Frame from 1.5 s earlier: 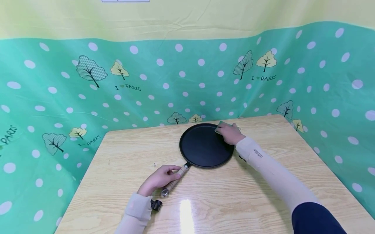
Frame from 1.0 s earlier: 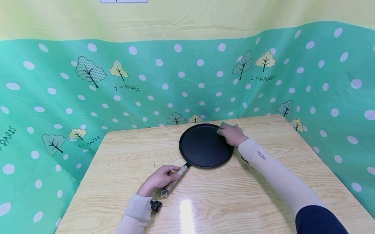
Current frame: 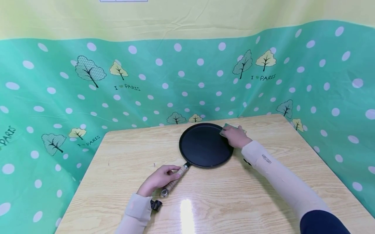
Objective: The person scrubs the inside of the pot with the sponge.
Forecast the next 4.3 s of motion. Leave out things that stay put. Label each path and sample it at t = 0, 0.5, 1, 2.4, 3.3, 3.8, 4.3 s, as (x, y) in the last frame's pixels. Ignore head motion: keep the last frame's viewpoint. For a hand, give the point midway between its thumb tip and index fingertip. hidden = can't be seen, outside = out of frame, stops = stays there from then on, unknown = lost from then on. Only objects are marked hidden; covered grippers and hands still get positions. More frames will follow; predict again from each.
green and yellow sponge: (226, 130) (228, 132) (230, 134) (232, 140) (233, 146) (232, 149) (230, 154)
right hand: (224, 136) (225, 138) (228, 141) (230, 147) (229, 153) (228, 155) (227, 160)

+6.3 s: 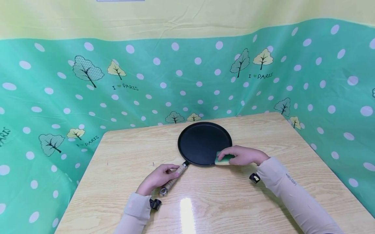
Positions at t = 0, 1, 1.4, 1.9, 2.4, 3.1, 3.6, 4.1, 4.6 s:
green and yellow sponge: (223, 159) (219, 161) (217, 162) (214, 162) (212, 163) (207, 163) (205, 163) (202, 162) (199, 161)
right hand: (223, 163) (217, 166) (216, 166) (213, 167) (210, 167) (205, 167) (203, 167) (199, 167) (196, 166)

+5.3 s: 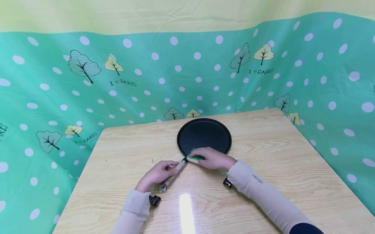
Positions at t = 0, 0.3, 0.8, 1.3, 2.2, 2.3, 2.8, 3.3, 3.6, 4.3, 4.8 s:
green and yellow sponge: (195, 157) (194, 157) (193, 155) (191, 153) (189, 150) (189, 150) (188, 149) (187, 148) (187, 147) (186, 145) (185, 144)
right hand: (191, 160) (190, 159) (188, 157) (186, 155) (185, 154) (184, 154) (183, 152) (182, 151) (181, 150) (180, 147) (180, 145)

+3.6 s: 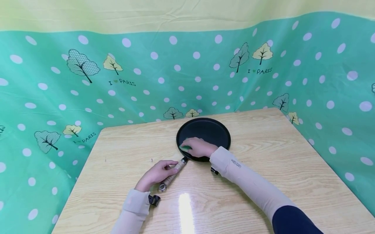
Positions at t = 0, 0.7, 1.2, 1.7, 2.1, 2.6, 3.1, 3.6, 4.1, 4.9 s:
green and yellow sponge: (186, 147) (185, 145) (184, 143) (184, 142) (184, 140) (184, 139) (183, 138) (183, 137) stops
right hand: (181, 149) (180, 147) (179, 145) (180, 143) (179, 142) (179, 141) (179, 139) (180, 139) (180, 137) (181, 135)

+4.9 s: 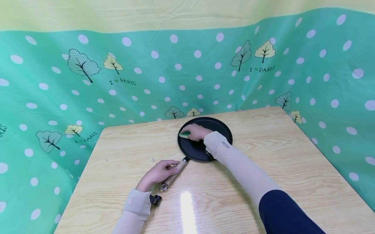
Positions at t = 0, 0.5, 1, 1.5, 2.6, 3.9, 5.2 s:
green and yellow sponge: (185, 134) (186, 133) (187, 131) (187, 131) (188, 130) (195, 126) (202, 125)
right hand: (182, 135) (182, 133) (183, 131) (184, 132) (185, 130) (192, 126) (200, 125)

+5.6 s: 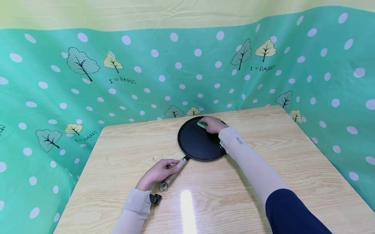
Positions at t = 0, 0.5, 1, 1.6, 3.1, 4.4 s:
green and yellow sponge: (203, 124) (205, 124) (208, 124) (210, 125) (214, 127) (218, 131)
right hand: (200, 124) (203, 124) (205, 124) (208, 125) (212, 127) (216, 131)

